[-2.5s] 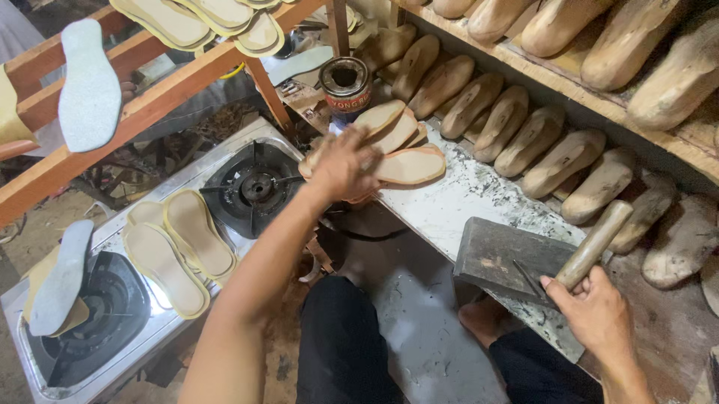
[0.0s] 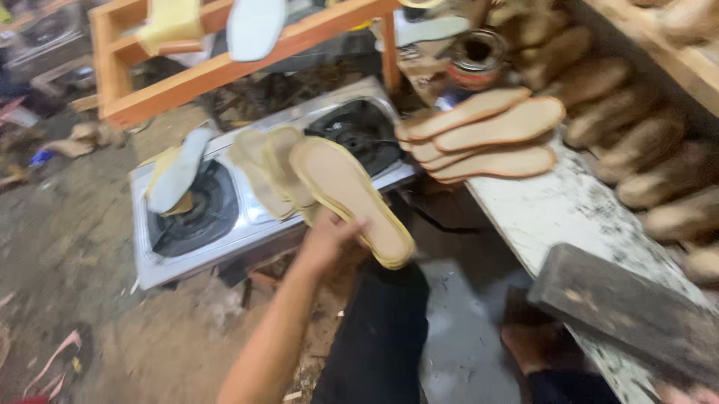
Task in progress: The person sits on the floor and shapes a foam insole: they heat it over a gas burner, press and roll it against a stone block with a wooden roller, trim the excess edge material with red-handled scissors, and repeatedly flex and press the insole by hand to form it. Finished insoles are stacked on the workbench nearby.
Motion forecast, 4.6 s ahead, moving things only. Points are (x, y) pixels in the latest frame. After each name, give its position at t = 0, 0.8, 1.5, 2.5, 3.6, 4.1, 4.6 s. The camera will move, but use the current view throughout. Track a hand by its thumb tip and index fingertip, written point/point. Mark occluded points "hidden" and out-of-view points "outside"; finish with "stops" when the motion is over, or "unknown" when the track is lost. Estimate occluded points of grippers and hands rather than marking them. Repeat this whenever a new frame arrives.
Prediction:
orange and beige foam insole: (351, 200) (495, 376) (502, 399) outside outside outside outside
left hand: (361, 222)/(362, 209) (488, 371)/(497, 353) (494, 382)/(508, 371) (486, 378)/(496, 367) (489, 390)/(497, 382) (515, 371)/(511, 382) (508, 399)/(516, 397)

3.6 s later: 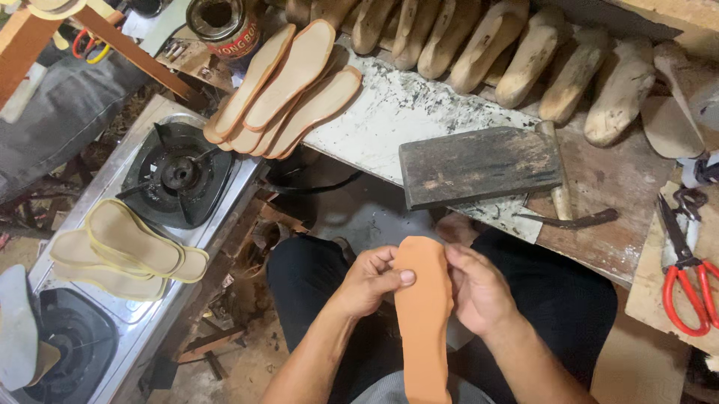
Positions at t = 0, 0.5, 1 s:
left hand: (409, 274)/(414, 263) (413, 247)/(419, 256) (419, 271)/(428, 264)
right hand: (455, 252)/(442, 254) (436, 275)/(435, 271) (448, 261)/(444, 263)

